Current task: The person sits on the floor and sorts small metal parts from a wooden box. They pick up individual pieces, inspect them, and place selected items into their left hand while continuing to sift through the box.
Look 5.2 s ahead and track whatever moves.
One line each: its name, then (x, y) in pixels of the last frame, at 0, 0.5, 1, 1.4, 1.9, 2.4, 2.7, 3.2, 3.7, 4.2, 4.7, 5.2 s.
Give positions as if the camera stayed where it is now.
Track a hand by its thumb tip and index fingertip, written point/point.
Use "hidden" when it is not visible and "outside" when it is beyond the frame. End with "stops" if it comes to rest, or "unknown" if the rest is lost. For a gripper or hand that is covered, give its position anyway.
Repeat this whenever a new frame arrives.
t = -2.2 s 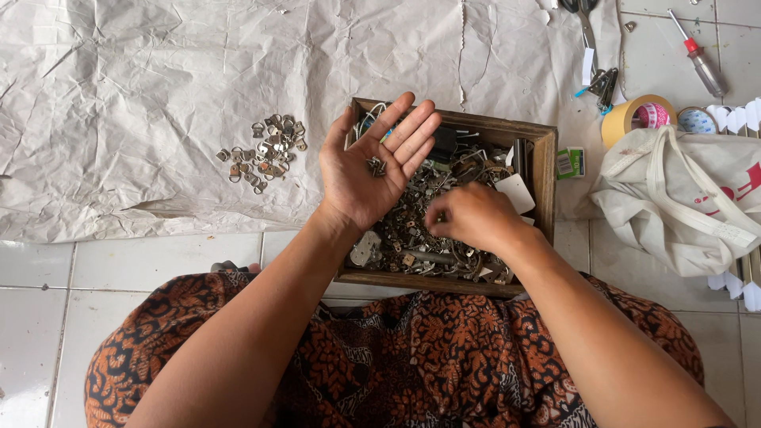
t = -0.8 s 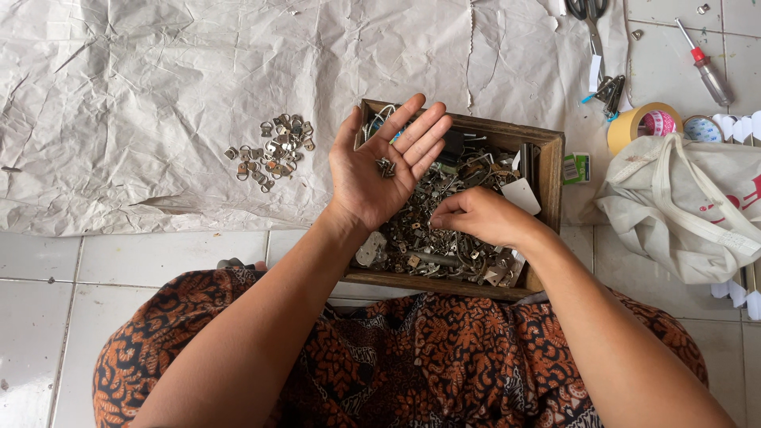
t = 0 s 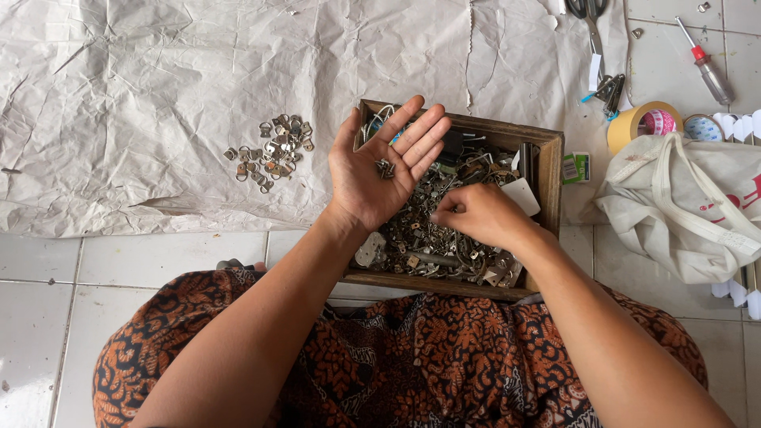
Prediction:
right hand: (431, 212)/(435, 216) (443, 223)/(435, 220) (445, 220)/(437, 214) (451, 217)/(443, 216) (449, 220)/(441, 223) (440, 219)/(443, 219) (437, 217)/(438, 211) (440, 207)/(440, 203) (437, 229)/(435, 228) (435, 223)/(434, 222) (436, 223)/(430, 222) (420, 219)/(414, 217)

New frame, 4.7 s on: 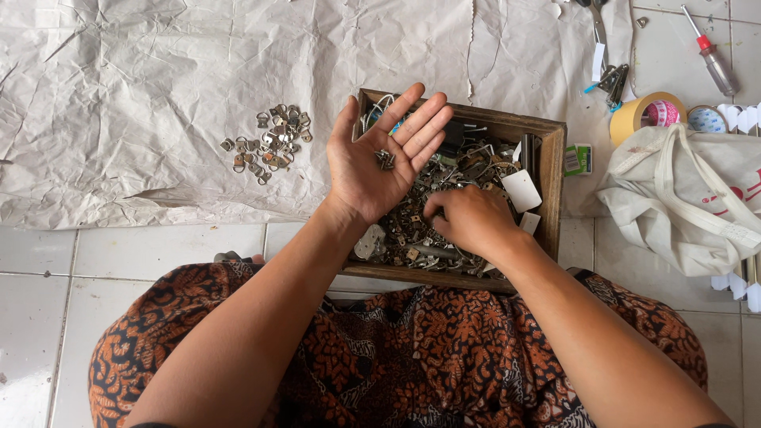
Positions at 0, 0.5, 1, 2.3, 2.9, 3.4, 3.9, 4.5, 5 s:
right hand: (436, 216)/(429, 214) (419, 212)/(413, 209) (428, 185)/(442, 192) (455, 227)/(449, 228) (427, 227)/(439, 222) (438, 218)/(436, 209) (444, 218)/(439, 212) (445, 227)/(440, 227) (443, 224)/(444, 219)

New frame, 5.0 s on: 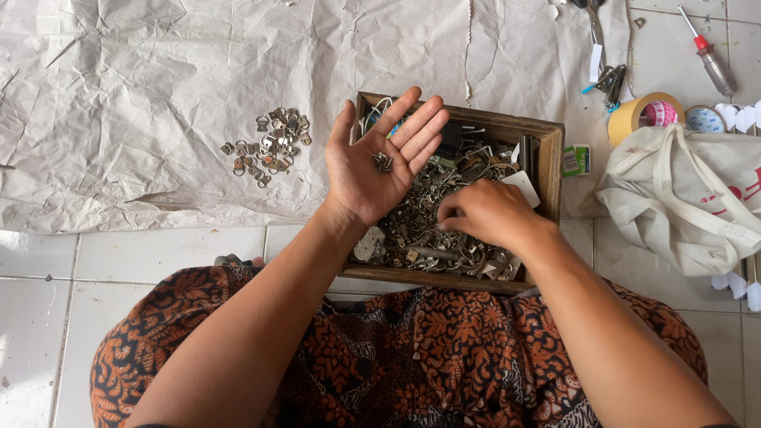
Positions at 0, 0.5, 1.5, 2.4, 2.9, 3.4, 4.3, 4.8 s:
right hand: (442, 225)/(443, 221) (436, 212)/(441, 213) (440, 202)/(443, 201) (416, 225)/(419, 223) (425, 223)/(424, 220) (423, 228)/(416, 212) (440, 202)/(436, 196) (455, 205)/(444, 195)

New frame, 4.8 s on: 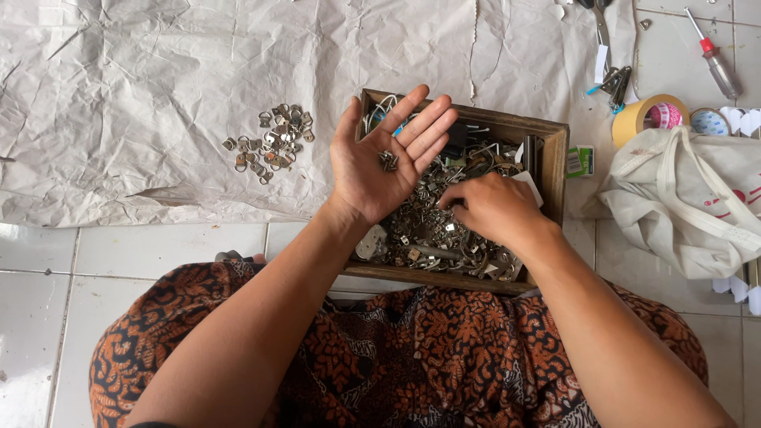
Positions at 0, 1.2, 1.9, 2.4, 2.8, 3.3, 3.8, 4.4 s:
right hand: (458, 204)/(447, 194) (444, 230)/(429, 222) (459, 197)/(449, 185) (428, 202)/(433, 205) (433, 225)/(433, 219) (434, 223)/(438, 231) (428, 197)/(436, 200) (452, 226)/(442, 211)

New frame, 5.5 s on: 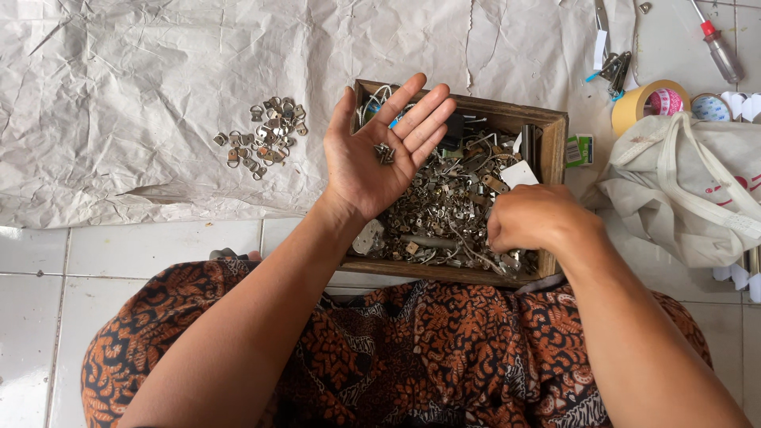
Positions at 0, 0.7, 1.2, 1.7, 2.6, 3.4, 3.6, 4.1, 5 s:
bunch of small metal screws: (384, 152) (384, 153) (385, 153) (386, 155) (409, 178) (391, 160) stops
left hand: (352, 86)/(425, 79) (353, 85)/(425, 80) (355, 86)/(427, 81) (355, 85)/(428, 80) (381, 116)/(455, 116) (354, 92)/(436, 88) stops
right hand: (498, 247)/(493, 247) (487, 215)/(479, 211) (441, 225)/(445, 214) (449, 219)/(450, 215) (440, 166)/(434, 169) (470, 217)/(470, 204) (468, 216)/(464, 210) (470, 196)/(462, 187) (471, 189)/(462, 186)

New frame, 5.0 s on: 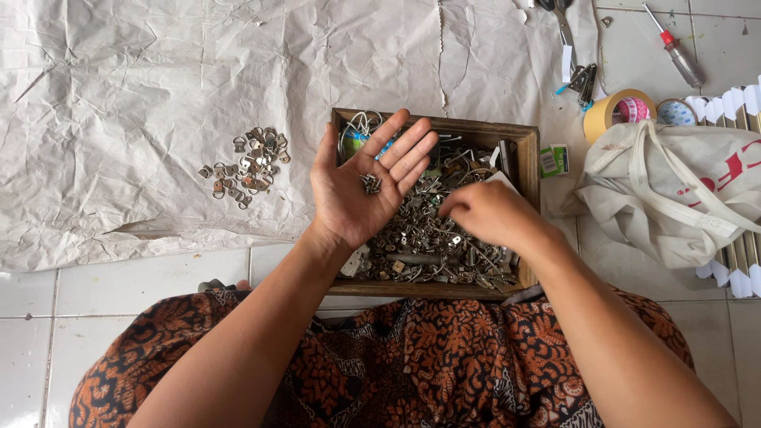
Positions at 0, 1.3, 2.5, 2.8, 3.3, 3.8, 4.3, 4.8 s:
right hand: (451, 205)/(442, 202) (426, 236)/(410, 232) (444, 212)/(438, 212) (452, 190)/(438, 176) (459, 218)/(446, 215) (424, 221)/(428, 219) (430, 205)/(431, 207) (428, 218)/(435, 224)

